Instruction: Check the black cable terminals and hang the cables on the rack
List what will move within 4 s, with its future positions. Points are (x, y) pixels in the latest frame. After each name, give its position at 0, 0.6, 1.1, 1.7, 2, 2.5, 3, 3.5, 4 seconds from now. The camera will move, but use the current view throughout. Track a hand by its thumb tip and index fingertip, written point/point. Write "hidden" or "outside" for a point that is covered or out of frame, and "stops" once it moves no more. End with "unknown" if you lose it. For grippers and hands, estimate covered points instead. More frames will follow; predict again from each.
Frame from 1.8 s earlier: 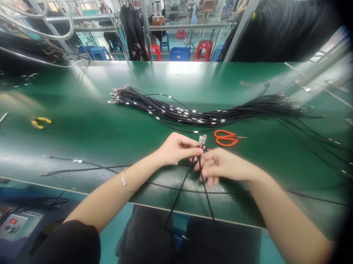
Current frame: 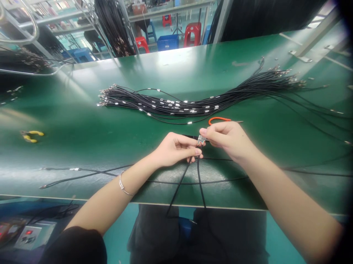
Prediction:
left hand: (203, 153)/(206, 147) (204, 150)/(206, 146) (205, 157)/(207, 150) (205, 157)/(209, 153) stops
right hand: (199, 131)/(211, 144) (200, 129)/(210, 144) (197, 133)/(205, 145) (195, 136)/(206, 148) (195, 137)/(208, 148) (197, 135)/(210, 147) (195, 136)/(205, 147) stops

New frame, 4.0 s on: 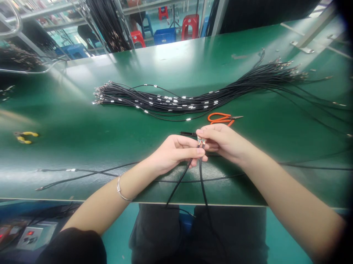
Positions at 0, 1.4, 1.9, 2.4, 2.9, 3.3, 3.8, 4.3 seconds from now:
black utility knife: (191, 134) (204, 137) (245, 107) (253, 124) (252, 125) (252, 135) (251, 124) (252, 124)
left hand: (206, 153)/(209, 151) (199, 136)/(195, 122) (203, 139)/(198, 127) (205, 143)/(200, 130) (206, 146)/(201, 131) (206, 145)/(199, 131) (205, 146)/(200, 131) (203, 143)/(199, 128)
right hand: (195, 132)/(206, 144) (212, 139)/(215, 139) (221, 108)/(224, 110) (210, 122)/(206, 125) (208, 123)/(206, 127) (207, 127)/(203, 131) (208, 122)/(205, 128) (212, 118)/(209, 119)

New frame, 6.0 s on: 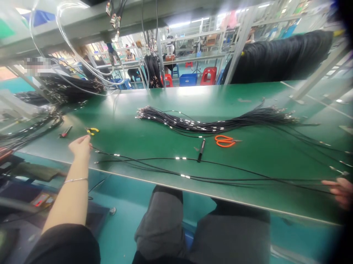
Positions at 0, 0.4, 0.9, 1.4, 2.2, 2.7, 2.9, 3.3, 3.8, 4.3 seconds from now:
black cable with metal terminals: (193, 177) (194, 178) (194, 173) (195, 169) stops
black cable with metal terminals: hidden hidden hidden hidden (225, 122) (191, 195) (192, 194) (192, 184) (189, 179) (190, 176)
left hand: (91, 135)/(93, 137) (136, 163)/(134, 147) (148, 160)/(150, 160) (168, 151)/(169, 149) (177, 120)/(188, 126) (195, 144)/(195, 147) (195, 136)/(196, 138) (194, 136)/(195, 136) (198, 139)/(197, 140) (200, 140)/(201, 139)

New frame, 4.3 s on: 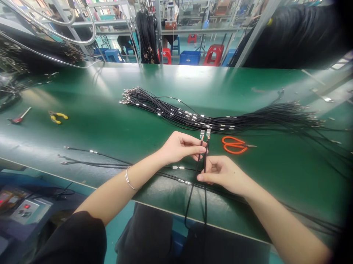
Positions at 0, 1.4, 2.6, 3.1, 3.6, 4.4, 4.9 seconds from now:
left hand: (208, 151)/(208, 147) (213, 161)/(208, 164) unknown
right hand: (197, 183)/(212, 176) (198, 176)/(211, 140) unknown

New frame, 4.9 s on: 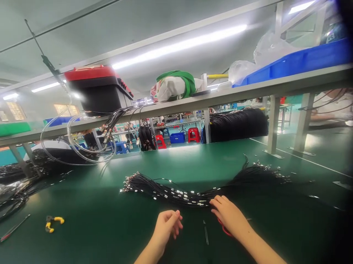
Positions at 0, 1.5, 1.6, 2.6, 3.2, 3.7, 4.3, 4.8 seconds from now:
left hand: (180, 209)/(181, 220) (183, 228)/(185, 236) (183, 228)/(187, 233) (187, 225)/(189, 213) (189, 230)/(191, 215) (205, 263)/(209, 245) outside/(213, 252) outside/(214, 247)

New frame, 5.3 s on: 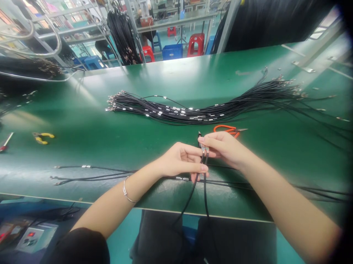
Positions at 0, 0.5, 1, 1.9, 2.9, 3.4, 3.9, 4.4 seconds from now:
black utility knife: (200, 142) (200, 142) (200, 142) (200, 142) (200, 137) (248, 126) (241, 137) (242, 146)
black cable with metal terminals: (189, 199) (189, 200) (189, 200) (189, 199) (176, 192) stops
left hand: (210, 171)/(218, 155) (209, 170)/(218, 156) (210, 171)/(218, 156) (211, 171)/(220, 157) (202, 149)/(199, 134) (203, 146)/(198, 132) stops
right hand: (197, 138)/(211, 151) (196, 140)/(211, 152) (198, 139)/(214, 151) (199, 138)/(213, 152) (202, 143)/(200, 137) (219, 120)/(216, 118) (211, 129)/(209, 127) (209, 135)/(202, 133)

